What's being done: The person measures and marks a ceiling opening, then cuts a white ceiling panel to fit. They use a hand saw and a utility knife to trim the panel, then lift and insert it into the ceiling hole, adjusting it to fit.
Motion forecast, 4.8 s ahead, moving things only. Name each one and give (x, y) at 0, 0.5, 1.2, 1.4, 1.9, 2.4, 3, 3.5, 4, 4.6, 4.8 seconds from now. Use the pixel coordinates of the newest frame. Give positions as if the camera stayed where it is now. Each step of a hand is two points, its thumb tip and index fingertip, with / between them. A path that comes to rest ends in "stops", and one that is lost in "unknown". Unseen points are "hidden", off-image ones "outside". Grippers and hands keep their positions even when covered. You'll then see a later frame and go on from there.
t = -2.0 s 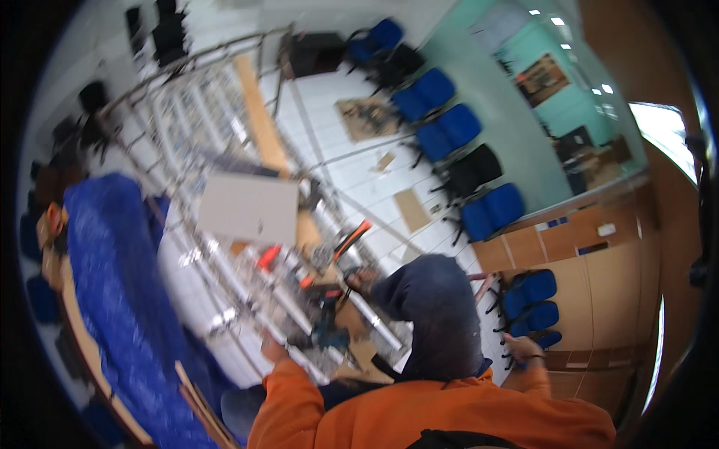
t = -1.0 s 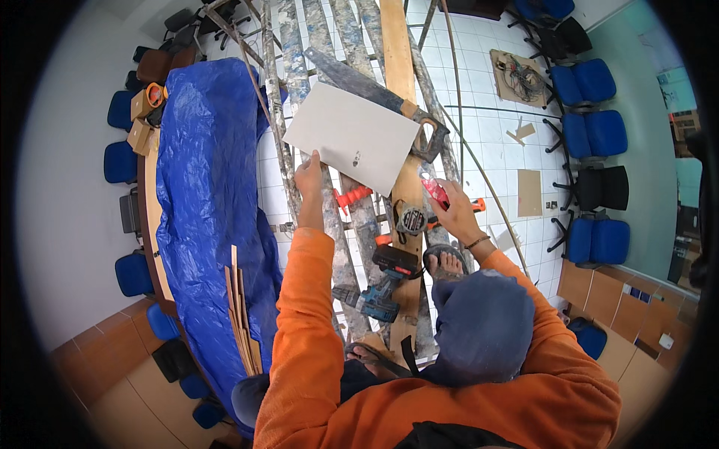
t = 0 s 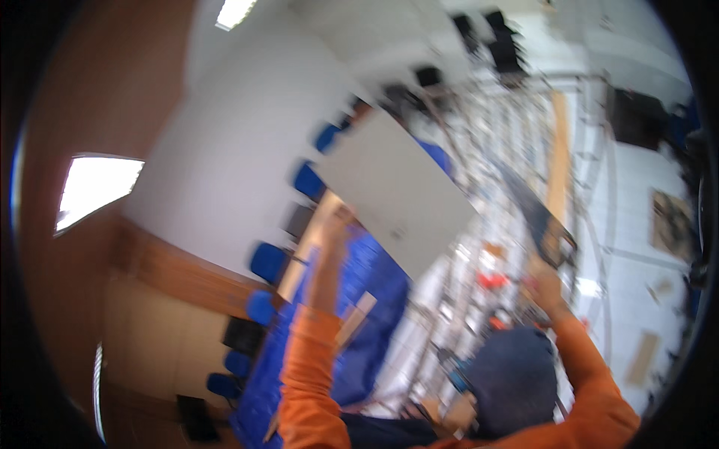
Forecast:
white ceiling panel: (394, 189) (234, 191) hidden hidden hidden hidden hidden hidden hidden hidden hidden
left hand: (350, 210)/(352, 207) (219, 230)/(225, 227) (46, 170)/(39, 179) unknown
right hand: (527, 284)/(531, 270) (498, 265)/(506, 238) (110, 28)/outside unknown

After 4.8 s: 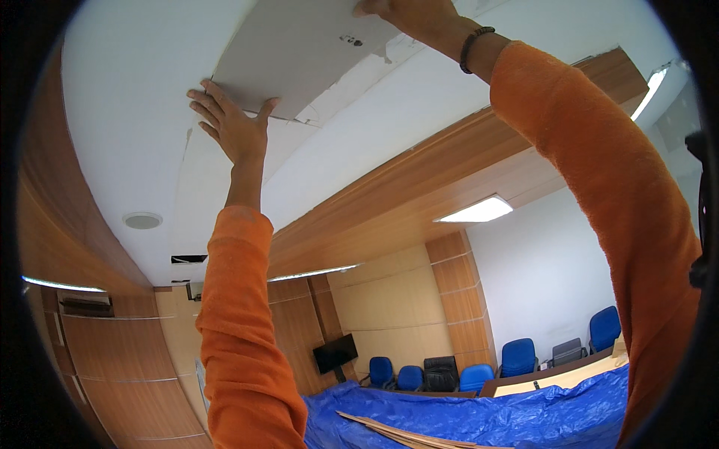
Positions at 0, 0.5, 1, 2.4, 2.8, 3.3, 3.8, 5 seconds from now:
white ceiling panel: (298, 54) (297, 50) (301, 39) (314, 34) (311, 43) (309, 46) (305, 33) (307, 33)
left hand: (278, 98)/(203, 83) (274, 98)/(202, 81) (270, 97)/(204, 82) (272, 100)/(205, 83) (273, 95)/(207, 81) (271, 94)/(207, 82) (271, 96)/(206, 83) (285, 69)/(211, 93)
right hand: (368, 5)/outside (366, 1)/outside (374, 4)/outside outside (430, 8)/outside (420, 27)/outside (421, 37)/outside (412, 35)/outside

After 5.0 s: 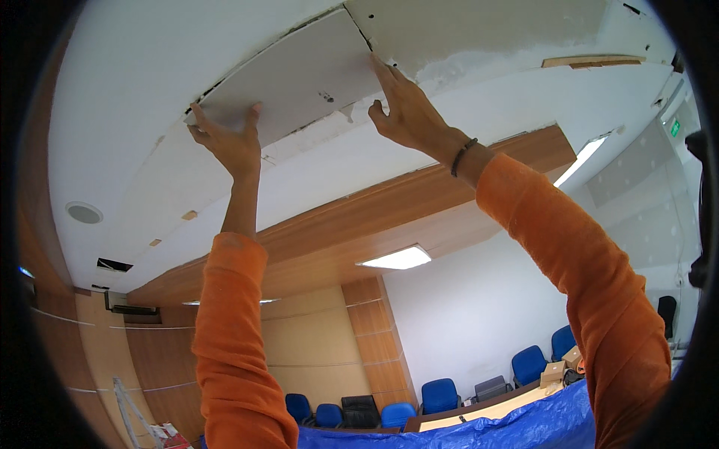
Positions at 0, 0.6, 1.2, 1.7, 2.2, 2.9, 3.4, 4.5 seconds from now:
left hand: (263, 105)/(192, 106) (259, 108)/(193, 103) (259, 107)/(194, 100) (259, 106)/(192, 102) (261, 109)/(192, 122) (267, 105)/(204, 119) (268, 106)/(205, 120) (272, 76)/(202, 120)
right hand: (379, 106)/(378, 60) (377, 103)/(376, 49) (378, 100)/(376, 53) (376, 99)/(373, 44) (378, 94)/(371, 38) stops

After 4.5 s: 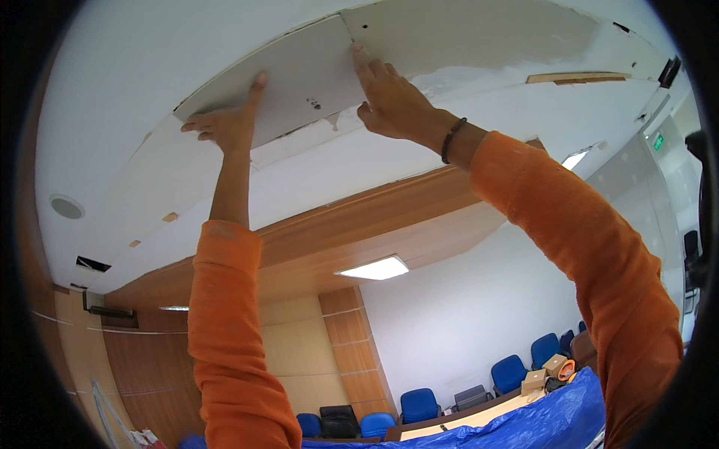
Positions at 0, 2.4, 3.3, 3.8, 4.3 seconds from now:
white ceiling panel: (281, 82) (266, 78) (255, 93) (252, 94) (260, 95)
red utility knife: hidden hidden (323, 84) (311, 81) (292, 75)
left hand: (262, 79)/(189, 120) (240, 69)/(200, 100) (248, 80)/(191, 117) stops

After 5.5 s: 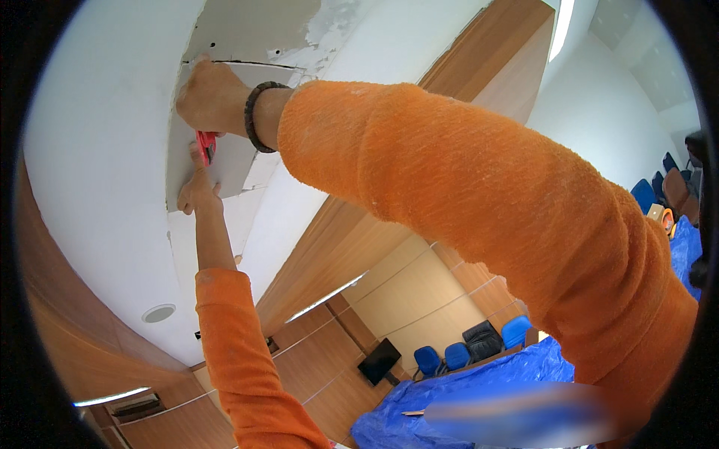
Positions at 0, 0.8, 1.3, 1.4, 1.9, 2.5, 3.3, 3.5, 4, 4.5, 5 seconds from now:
white ceiling panel: (225, 140) hidden hidden hidden (570, 282) (650, 379) hidden hidden hidden hidden hidden
red utility knife: (204, 139) hidden hidden hidden (630, 312) hidden hidden hidden hidden hidden hidden
left hand: (195, 141)/(189, 198) (234, 177)/(210, 213) unknown
right hand: (192, 114)/(200, 84) (317, 122)/(330, 130) unknown

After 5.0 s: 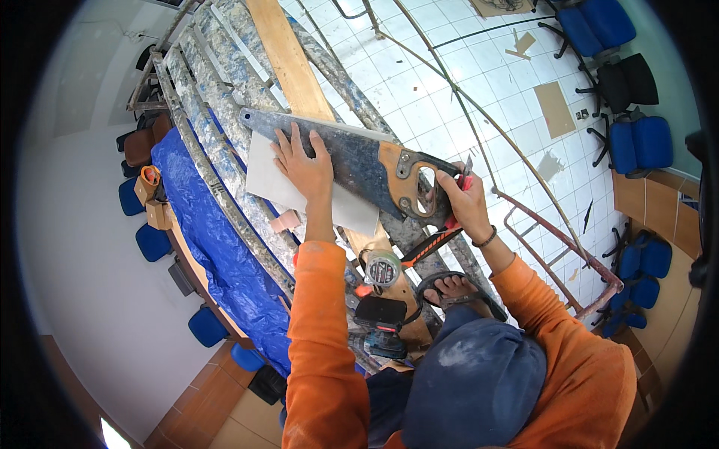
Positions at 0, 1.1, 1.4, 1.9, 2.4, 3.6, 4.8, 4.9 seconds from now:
right hand: (439, 173)/(436, 176) (434, 187)/(434, 157) (436, 188)/(435, 160) (435, 187)/(435, 159) (447, 191)/(446, 163) (444, 183)/(442, 155) stops

